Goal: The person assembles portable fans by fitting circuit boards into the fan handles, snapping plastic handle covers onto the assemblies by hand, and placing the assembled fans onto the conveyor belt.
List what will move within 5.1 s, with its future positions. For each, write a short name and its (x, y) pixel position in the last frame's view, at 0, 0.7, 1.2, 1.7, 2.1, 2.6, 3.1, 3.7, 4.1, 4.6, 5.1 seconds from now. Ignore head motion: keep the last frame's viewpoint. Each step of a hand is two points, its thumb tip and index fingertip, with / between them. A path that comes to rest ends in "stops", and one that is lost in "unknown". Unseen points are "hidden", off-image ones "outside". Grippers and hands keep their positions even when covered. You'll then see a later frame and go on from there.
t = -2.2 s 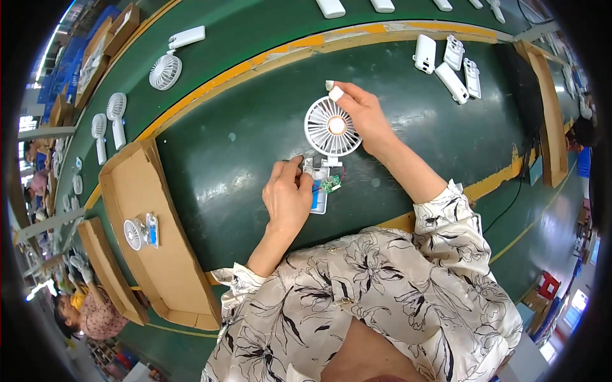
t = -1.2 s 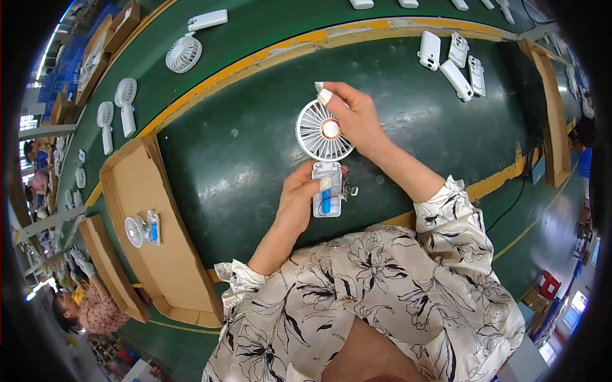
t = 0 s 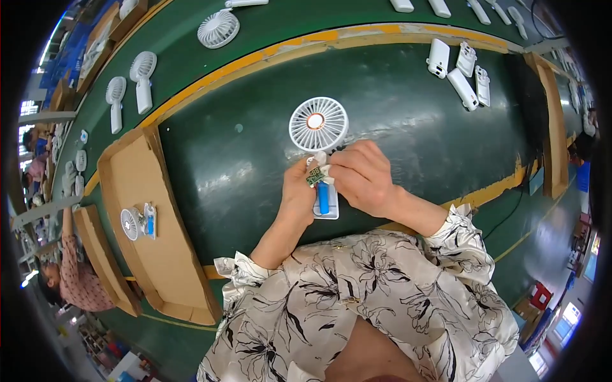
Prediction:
left hand: (315, 156)/(327, 157) (314, 154)/(328, 149) (311, 147)/(327, 149) (313, 149)/(328, 144) (315, 147)/(330, 151) (315, 150)/(331, 154) (325, 164)/(336, 161) (331, 167)/(338, 162) (330, 168)/(336, 160) (331, 168)/(339, 163) (328, 164)/(335, 157)
right hand: (339, 176)/(335, 170) (347, 179)/(347, 178) (354, 162)/(346, 155) (352, 155)/(344, 150) (354, 155)/(346, 150) (352, 164)/(344, 154) (347, 176)/(344, 166) (349, 179)/(345, 167) (348, 176)/(344, 164) (348, 180)/(344, 168) (344, 165)/(344, 160)

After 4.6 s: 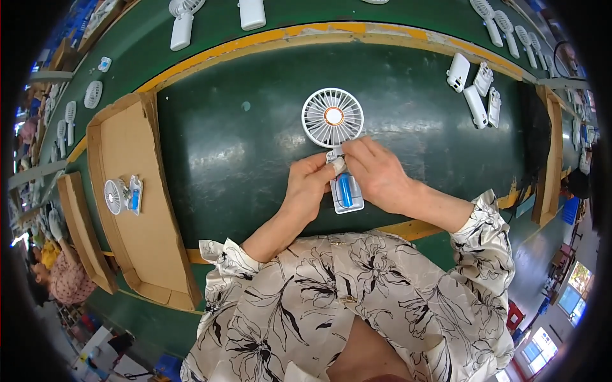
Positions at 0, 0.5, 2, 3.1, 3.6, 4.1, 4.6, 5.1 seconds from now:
white portable fan: (337, 143) (332, 142) (293, 73) hidden (339, 113) (288, 80) (298, 114) (307, 143)
white plastic handle cover: (458, 72) (458, 72) (458, 72) (458, 72) (458, 72) (458, 72) (457, 78) (394, 101)
white fan with open handle: (94, 93) (94, 93) (111, 183) (137, 182) stops
white fan with open handle: hidden hidden (61, 120) (85, 112) (119, 183) (126, 125) stops
left hand: (339, 162)/(347, 158) (337, 157)/(342, 151) (310, 125)/(304, 97) (282, 116)/(279, 91) (348, 87)/(351, 61) (295, 102)/(299, 90) (300, 131)/(310, 121) (312, 158)/(322, 151)
right hand: (356, 177)/(354, 163) (354, 161)/(356, 156) (131, 199)/(96, 165) (84, 115)/(75, 84) (130, 186)/(95, 175) (294, 197)/(279, 142) (469, 81)/(459, 61) (402, 119)/(413, 84)

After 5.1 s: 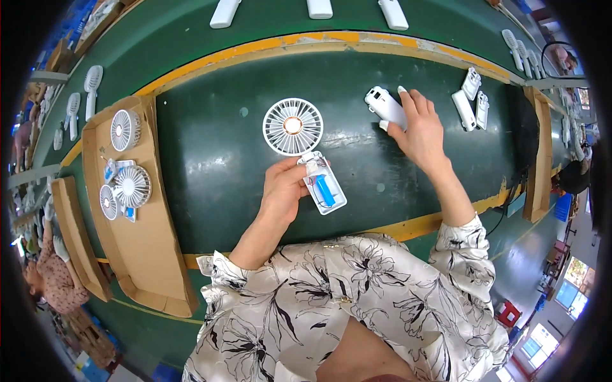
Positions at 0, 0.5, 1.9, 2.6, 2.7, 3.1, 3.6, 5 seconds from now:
white portable fan: (303, 150) (314, 154) (316, 151) (309, 150) (309, 150) (308, 151) (295, 146) (315, 147)
white plastic handle cover: (386, 108) (388, 109) (326, 181) (331, 186) (331, 187) (330, 187) (332, 175) (329, 176)
left hand: (309, 164)/(318, 157) (323, 170)/(332, 164) (322, 162)/(333, 162) (316, 163)/(326, 155) (315, 163)/(325, 155) (315, 165)/(324, 156) (313, 163)/(320, 148) (316, 150)/(332, 154)
right hand: (394, 126)/(404, 92) (396, 126)/(402, 99) (334, 196)/(342, 168) (332, 185)/(336, 186) (332, 186)/(336, 189) (329, 186)/(334, 191) (324, 196)/(337, 169) (335, 192)/(343, 164)

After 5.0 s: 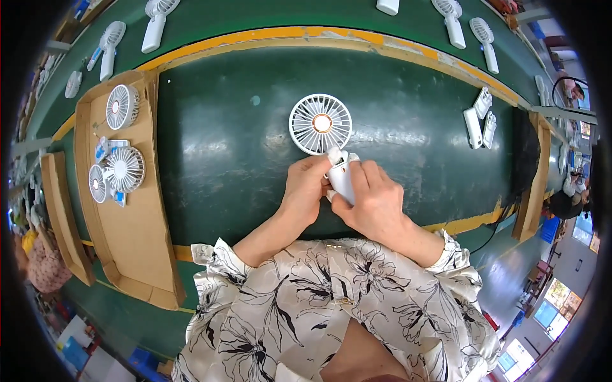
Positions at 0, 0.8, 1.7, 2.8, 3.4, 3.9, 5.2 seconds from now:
white portable fan: (327, 146) (311, 146) (318, 145) (319, 137) (352, 127) (347, 181) (311, 147)
white plastic handle cover: (342, 180) (334, 186) (336, 187) (335, 176) (359, 169) (338, 221) (324, 191)
left hand: (328, 150)/(343, 155) (328, 167)/(334, 152) (332, 169)/(337, 152) (335, 168)/(339, 143) (321, 148)/(341, 140) (339, 222)/(346, 192) (313, 188)/(311, 157)
right hand: (342, 194)/(354, 167) (335, 196)/(338, 187) (335, 194)/(333, 179) (335, 184)/(333, 174) (375, 165)/(343, 168) (362, 138)/(359, 121) (319, 187)/(322, 169)

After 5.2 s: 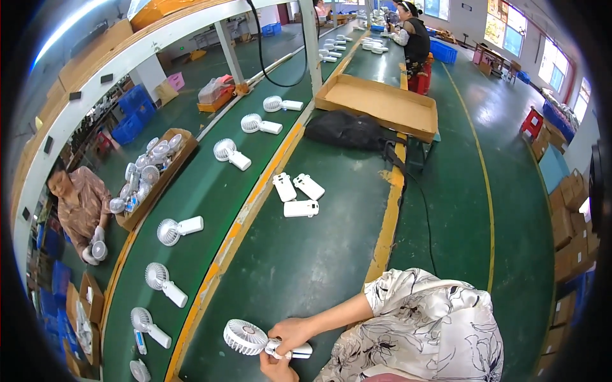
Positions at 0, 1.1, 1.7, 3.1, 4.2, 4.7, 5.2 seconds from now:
white portable fan: (261, 343) (240, 354) (239, 349) (237, 353) (227, 359) (229, 358) (233, 355)
white plastic handle cover: (292, 350) (286, 300) (286, 300) (282, 311) (270, 350) stops
left hand: (290, 352)/(272, 343) (277, 352)/(273, 344) (277, 350)/(272, 342) (276, 341)/(281, 333) (261, 344)/(274, 333) (269, 340)/(276, 333) (271, 342)/(277, 333)
right hand: (281, 354)/(278, 343) (283, 342)/(273, 343) (280, 338)/(273, 339) (300, 311)/(284, 295) (300, 345)/(282, 334) (297, 345)/(289, 330) (294, 343)/(304, 346)

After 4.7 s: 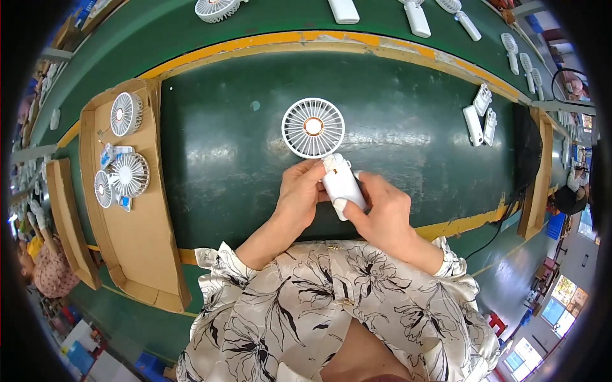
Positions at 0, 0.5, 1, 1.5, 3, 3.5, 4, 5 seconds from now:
white portable fan: (321, 151) (324, 151) (332, 150) (336, 153) outside stops
white plastic handle cover: (343, 186) (340, 188) (347, 188) (353, 189) (209, 9) stops
white fan with open handle: (218, 9) (218, 9) (218, 9) (218, 9) (326, 6) (380, 181) (436, 139) (384, 138)
left hand: (326, 159)/(337, 161) (323, 163)/(335, 162) (331, 167)/(341, 159) (341, 182)/(345, 160) outside (325, 149)/(348, 153) (320, 145)/(316, 116) (344, 164)/(345, 152)
right hand: (346, 202)/(361, 180) (343, 194)/(338, 205) (333, 193)/(332, 184) (339, 197)/(339, 183) (338, 165)/(341, 149) (353, 190)/(368, 155) (412, 143)/(424, 113) (362, 111)/(355, 103)

